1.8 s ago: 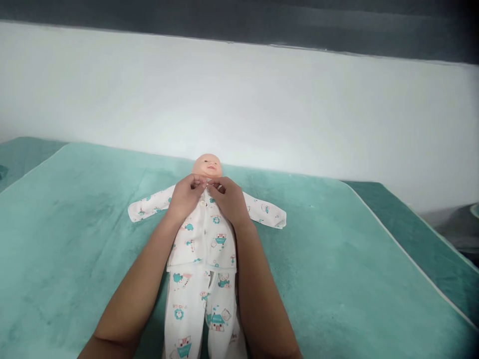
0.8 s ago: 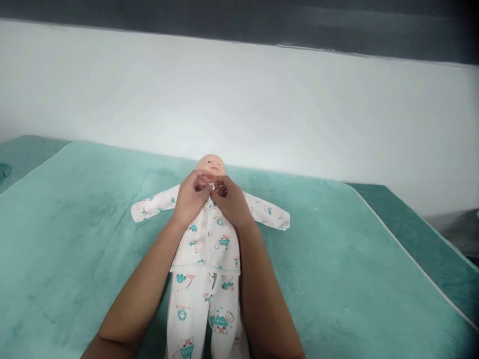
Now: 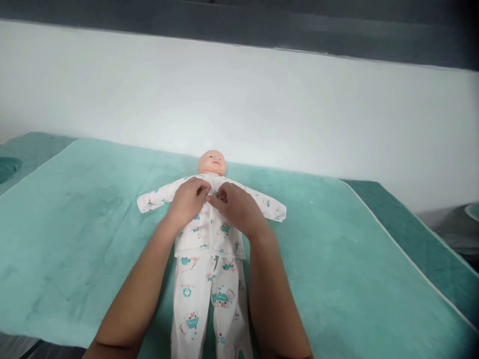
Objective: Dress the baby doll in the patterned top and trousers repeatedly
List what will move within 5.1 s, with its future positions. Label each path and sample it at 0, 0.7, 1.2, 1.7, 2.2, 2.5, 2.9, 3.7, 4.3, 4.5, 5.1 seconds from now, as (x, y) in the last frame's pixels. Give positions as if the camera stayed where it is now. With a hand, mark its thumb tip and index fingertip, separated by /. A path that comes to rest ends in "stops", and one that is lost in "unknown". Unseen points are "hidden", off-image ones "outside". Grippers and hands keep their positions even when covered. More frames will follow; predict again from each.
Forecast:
white patterned baby top: (210, 221) (210, 222) (211, 222) (209, 219) (210, 221) (211, 220) (210, 220) (209, 220) (206, 210) stops
left hand: (206, 190)/(210, 195) (210, 195)/(212, 197) (211, 195)/(213, 194) (210, 196)/(212, 197) (208, 195)/(207, 197) (210, 195)/(210, 196) (209, 194)/(207, 193) (210, 196)/(206, 191) (207, 224)/(206, 226) (208, 222)/(205, 225) (211, 219)/(208, 221)
right hand: (210, 199)/(222, 203) (218, 196)/(217, 193) (215, 200)/(215, 186) (211, 221)/(236, 164) (210, 199)/(216, 200) (218, 198)/(219, 201) (215, 198)/(216, 198) (210, 211)/(212, 198) (215, 225)/(221, 232) (212, 219)/(220, 228) (211, 217)/(216, 230)

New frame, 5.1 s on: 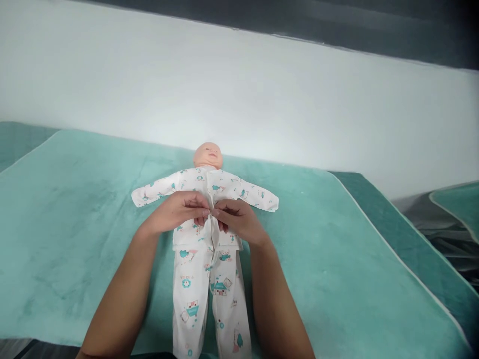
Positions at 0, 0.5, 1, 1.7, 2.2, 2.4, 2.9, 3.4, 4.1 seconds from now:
white patterned baby top: (209, 201) (209, 202) (209, 205) (208, 200) (207, 208) (209, 210) (207, 206) (206, 214) (206, 214)
white patterned baby trousers: (206, 293) (206, 293) (206, 293) (206, 293) (206, 293) (206, 293) (206, 293) (206, 293) (207, 305)
left hand: (210, 212)/(207, 214) (212, 210)/(206, 212) (209, 213)/(205, 210) (207, 220)/(209, 213) (165, 194)/(175, 176) (163, 194)/(161, 177) (128, 200)/(134, 182) (141, 251)/(150, 237) outside
right hand: (211, 210)/(215, 222) (211, 215)/(212, 212) (208, 219)/(213, 213) (207, 216)/(210, 214) (238, 187)/(238, 180) (247, 187)/(246, 182) (275, 198)/(273, 197) (245, 273)/(241, 276) outside

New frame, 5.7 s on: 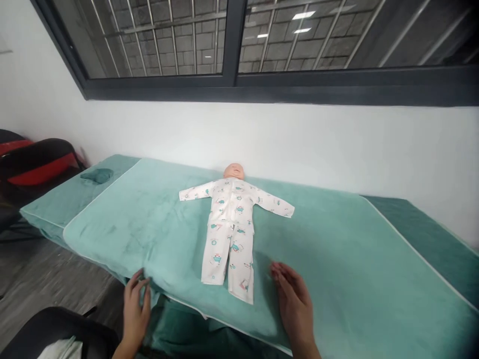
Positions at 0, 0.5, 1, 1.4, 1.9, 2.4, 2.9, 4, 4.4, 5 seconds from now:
bundle of cream baby clothes: (61, 349) (77, 321) (94, 291) (180, 238) (288, 227) (292, 228) stops
right hand: (279, 274)/(280, 264) (283, 280)/(280, 273) (271, 332)/(237, 274) (188, 254)/(196, 215) (293, 237)/(309, 211) unknown

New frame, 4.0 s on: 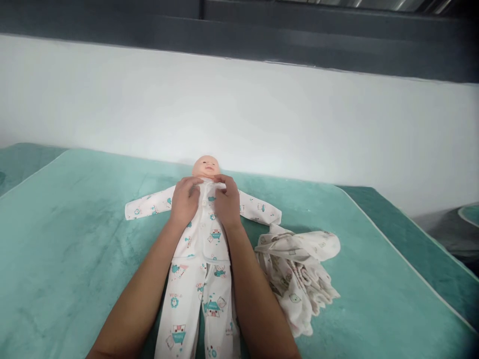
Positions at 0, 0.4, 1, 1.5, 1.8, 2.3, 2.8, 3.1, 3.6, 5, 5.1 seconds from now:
white patterned baby top: (204, 224) (203, 229) (203, 228) (203, 230) (204, 229) (205, 228) (203, 229) (202, 227) (201, 229) (235, 232) (164, 223)
left hand: (195, 189)/(204, 183) (191, 199)/(200, 202) (201, 203)/(205, 201) (206, 208)/(205, 206) (207, 209)/(205, 208) (205, 205)/(203, 205) (203, 204)/(201, 207) (195, 198)/(193, 204) (195, 209)/(194, 211) (172, 210)/(164, 212) (154, 210)/(153, 210)
right hand: (220, 194)/(213, 179) (218, 199)/(198, 189) (216, 195)/(202, 197) (215, 196)/(205, 199) (216, 196)/(211, 201) (220, 199)/(213, 200) (209, 199)/(202, 192) (214, 196)/(209, 188) (211, 211)/(202, 206) (216, 200)/(217, 195) (218, 196)/(220, 191)

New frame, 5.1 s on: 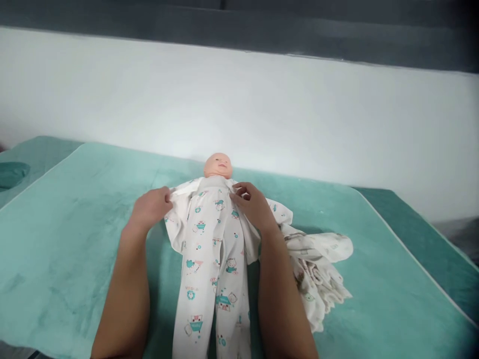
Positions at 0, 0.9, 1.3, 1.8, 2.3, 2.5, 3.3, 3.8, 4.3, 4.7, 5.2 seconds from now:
white patterned baby top: (178, 217) (253, 219) (178, 225) (180, 223) (181, 225) (186, 222) (187, 222) (182, 225) (180, 229) (252, 234) (257, 232)
baby doll: (218, 167) (218, 167) (218, 167) (216, 167) (224, 168) (239, 167) (244, 169) (236, 171) (220, 175) stops
left hand: (169, 205)/(167, 205) (183, 183)/(183, 184) (182, 182)/(185, 177) (187, 183)/(185, 184) (183, 182)/(183, 183) (180, 182)/(182, 184) (171, 184)/(175, 180) (169, 179)/(173, 175) (182, 185)/(181, 189) (204, 187)/(208, 187) (251, 201)/(250, 197)
right hand: (232, 194)/(234, 189) (264, 205)/(259, 195) (241, 183)/(236, 183) (192, 191)/(194, 185) (202, 189)/(196, 182) (214, 184)/(208, 179) (220, 182)/(216, 175) (210, 186)/(206, 181) (229, 189)/(221, 180) (257, 203)/(251, 193) (260, 199)/(259, 191)

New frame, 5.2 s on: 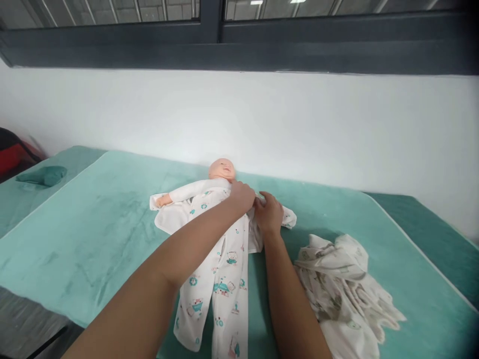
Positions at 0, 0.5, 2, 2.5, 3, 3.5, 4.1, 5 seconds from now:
white patterned baby trousers: (217, 267) (217, 267) (205, 270) (207, 275) (203, 278) (200, 294) outside outside
baby doll: (222, 175) (209, 168) (212, 191) stops
left hand: (248, 201)/(248, 198) (234, 187)/(239, 183) (205, 208)/(198, 209) (189, 238)/(187, 226) (181, 260)/(181, 243) (179, 316)/(183, 273) unknown
right hand: (257, 199)/(257, 192) (271, 203)/(268, 198) (215, 207)/(221, 210) (226, 236)/(227, 230) (227, 263)/(229, 259) (208, 336)/(214, 285) outside unknown

